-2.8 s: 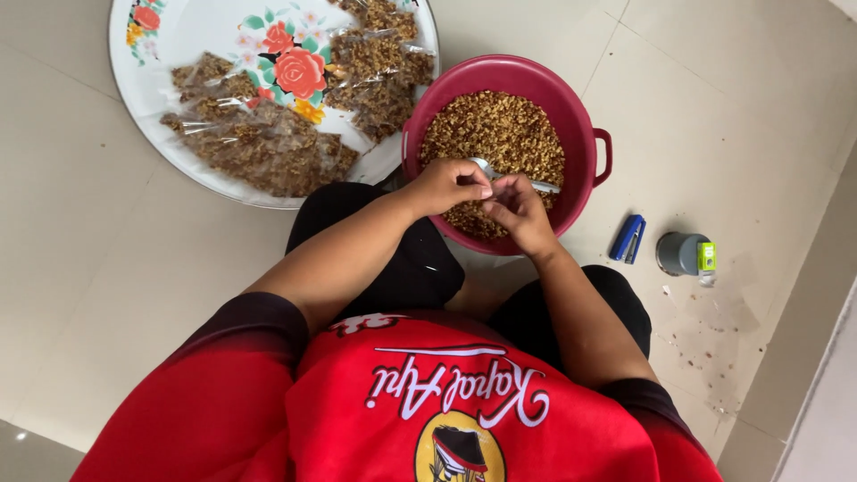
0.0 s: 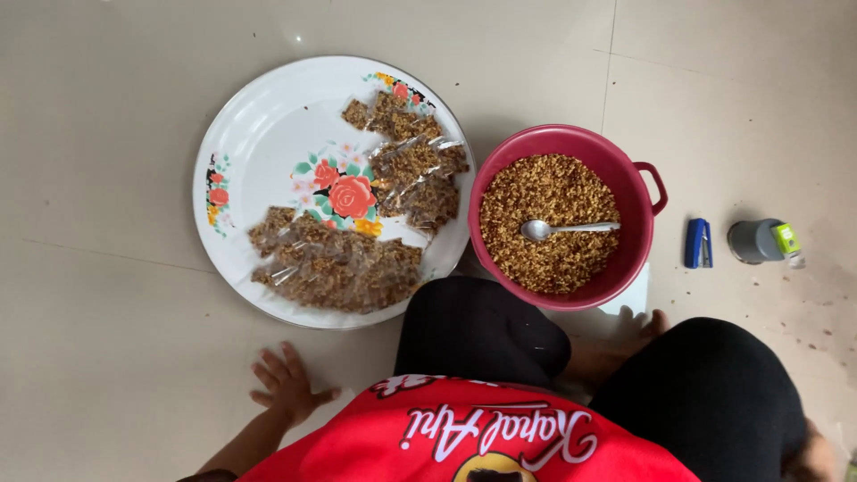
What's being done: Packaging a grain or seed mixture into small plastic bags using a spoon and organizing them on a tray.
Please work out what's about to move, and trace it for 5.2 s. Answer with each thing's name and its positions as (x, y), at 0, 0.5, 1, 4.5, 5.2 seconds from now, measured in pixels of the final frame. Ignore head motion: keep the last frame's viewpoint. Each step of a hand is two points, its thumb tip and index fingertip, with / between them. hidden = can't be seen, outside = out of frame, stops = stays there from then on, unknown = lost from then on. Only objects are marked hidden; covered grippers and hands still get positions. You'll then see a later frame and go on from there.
left hand: (341, 393)/(283, 346) (362, 344)/(289, 340) (384, 328)/(317, 338) (455, 406)/(448, 375) (525, 369)/(503, 344)

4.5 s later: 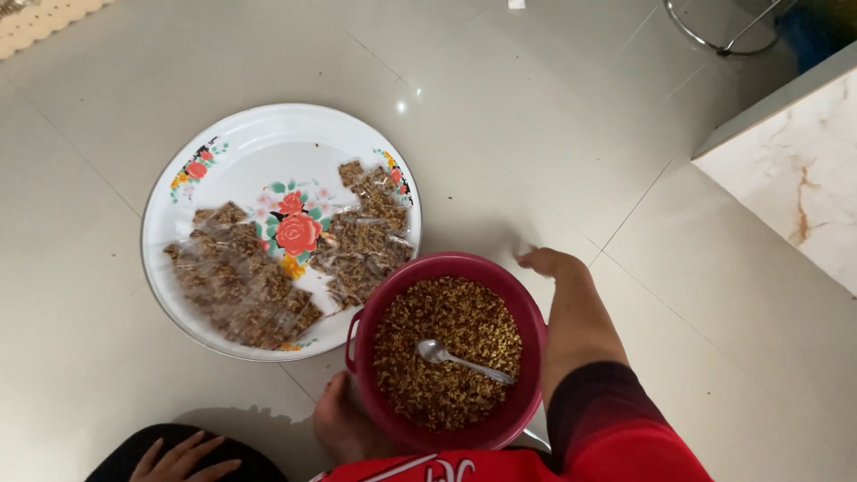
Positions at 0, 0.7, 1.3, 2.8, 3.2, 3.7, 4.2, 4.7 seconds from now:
small clear plastic bag: hidden hidden hidden outside outside (431, 386) (417, 406) (417, 407)
left hand: outside/(240, 454) outside/(296, 460) (322, 386)/(323, 350) (332, 392)/(317, 374) (341, 397)/(328, 376) (402, 413)/(404, 359) (407, 404)/(412, 387) (410, 398)/(416, 399)
right hand: (514, 261)/(515, 249) (503, 334)/(526, 319) (540, 381)/(563, 362) outside outside (449, 391)/(451, 384) (461, 386)/(435, 386) (430, 400)/(428, 376)

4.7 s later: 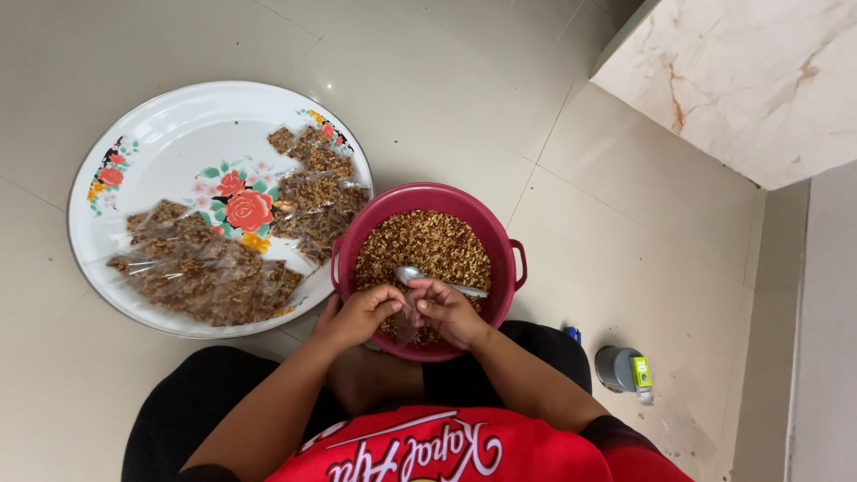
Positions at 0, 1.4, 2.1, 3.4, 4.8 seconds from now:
metal spoon: (439, 283) (439, 283) (433, 287) (460, 298) (477, 278)
small clear plastic bag: (408, 312) (409, 333) (398, 305) (387, 302) (401, 295)
left hand: (400, 301)/(405, 303) (414, 347)/(423, 319) (405, 322)/(404, 292) (399, 321)/(395, 288) (409, 315)/(402, 279)
right hand: (417, 304)/(409, 288) (407, 342)/(402, 331) (439, 300)/(436, 284) (468, 278)/(467, 280) (496, 269)/(499, 264)

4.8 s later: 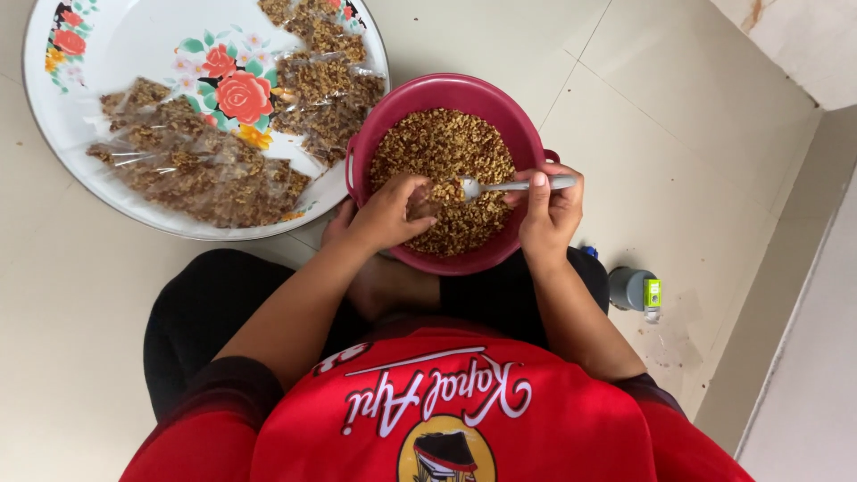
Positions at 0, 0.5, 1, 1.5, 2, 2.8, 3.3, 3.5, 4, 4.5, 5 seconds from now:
metal spoon: (508, 186) (492, 196) (499, 199) (490, 208) (492, 215) (486, 222) (498, 208) (499, 201) (468, 193) (485, 203) (511, 188)
small clear plastic bag: (424, 201) (422, 201) (414, 197) (416, 197) (411, 196) (405, 192) (415, 197) (413, 199) (407, 190) (415, 194) (422, 202)
left hand: (432, 223)/(426, 183) (430, 219)/(422, 185) (425, 213)/(421, 183) (426, 214)/(416, 180) (422, 212)/(410, 178) (419, 208)/(403, 177) (425, 214)/(413, 181) (425, 214)/(414, 181) (425, 206)/(413, 172) (426, 213)/(420, 174) (430, 226)/(418, 191)
right hand: (542, 176)/(545, 170) (522, 200)/(524, 194) (510, 195)/(503, 194) (497, 202)/(488, 198) (522, 190)/(517, 188) (513, 189)/(506, 189) (537, 181)/(530, 178) (544, 177)/(535, 175) (497, 186)/(487, 188) (519, 183)/(508, 186) (561, 174)/(548, 173)

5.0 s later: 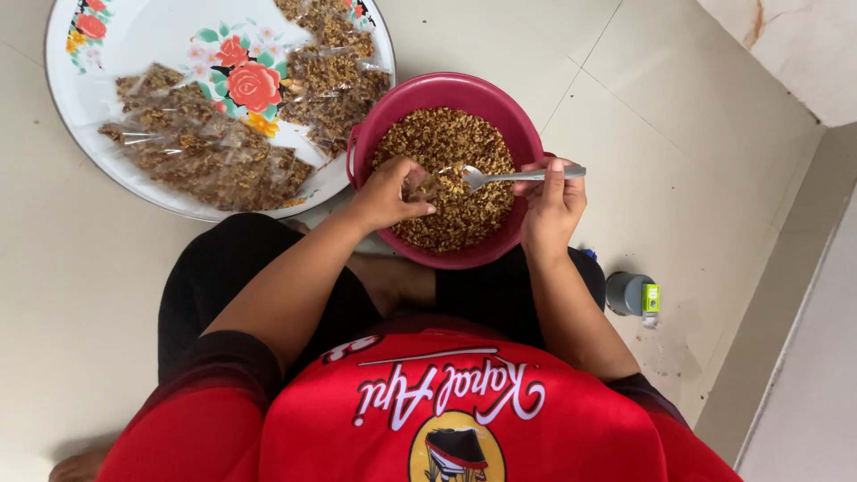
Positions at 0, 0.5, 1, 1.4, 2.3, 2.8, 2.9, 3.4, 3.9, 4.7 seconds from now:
metal spoon: (512, 177) (492, 169) (506, 159) (491, 215) (481, 200) stops
small clear plastic bag: (423, 189) (422, 187) (417, 176) (427, 176) (437, 197) (439, 199) (441, 191) (435, 193) stops
left hand: (431, 213)/(421, 179) (432, 219)/(422, 181) (424, 198)/(426, 171) (422, 189)/(429, 169) (431, 197)/(427, 194) (433, 197)/(425, 201) (436, 193)/(432, 193) (441, 206)/(438, 190) (437, 213)/(436, 195) (441, 214)/(442, 195)
right hand: (560, 163)/(548, 162) (527, 153)/(517, 152) (537, 159)/(533, 150) (518, 213)/(521, 206) (435, 198)/(443, 200) (443, 198)/(446, 203) (445, 193)/(446, 195) (445, 193)/(446, 189) (438, 199)/(439, 192) (441, 199)/(440, 191)

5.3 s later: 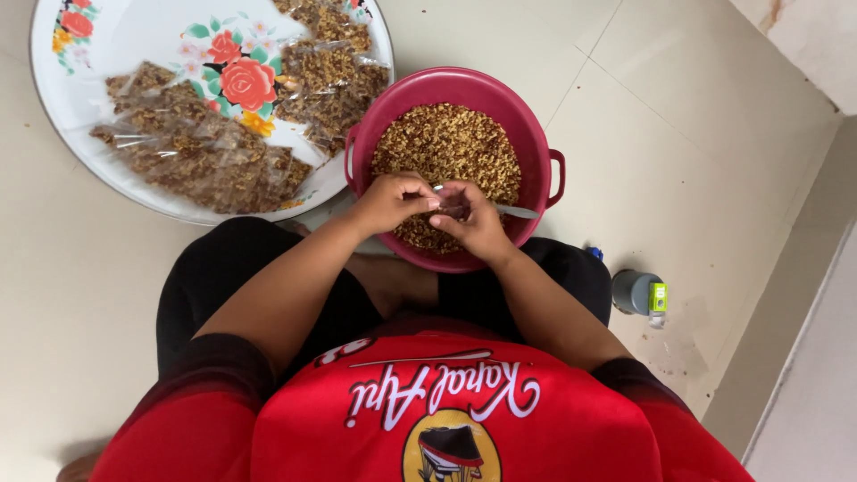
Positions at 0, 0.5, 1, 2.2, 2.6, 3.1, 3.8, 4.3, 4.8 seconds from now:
small clear plastic bag: (449, 209) (406, 214) (260, 122) (227, 131) (237, 128) (233, 133) stops
small clear plastic bag: hidden hidden hidden hidden hidden hidden (686, 354) (697, 229) (506, 276)
left hand: (438, 203)/(438, 202) (425, 199)/(425, 199) (308, 110)/(322, 92) (263, 171)/(289, 149) (274, 168)/(296, 142) (289, 140)/(301, 128) (290, 139)/(302, 128) (331, 120)/(341, 105) (515, 267)/(538, 226)
right hand: (430, 219)/(444, 190) (426, 223)/(435, 213) (450, 208)/(454, 212) (628, 332)/(652, 339) (609, 341)/(620, 348) (621, 351)/(625, 355) (655, 370)/(667, 369) (724, 256)/(728, 248) (543, 261)/(540, 253)

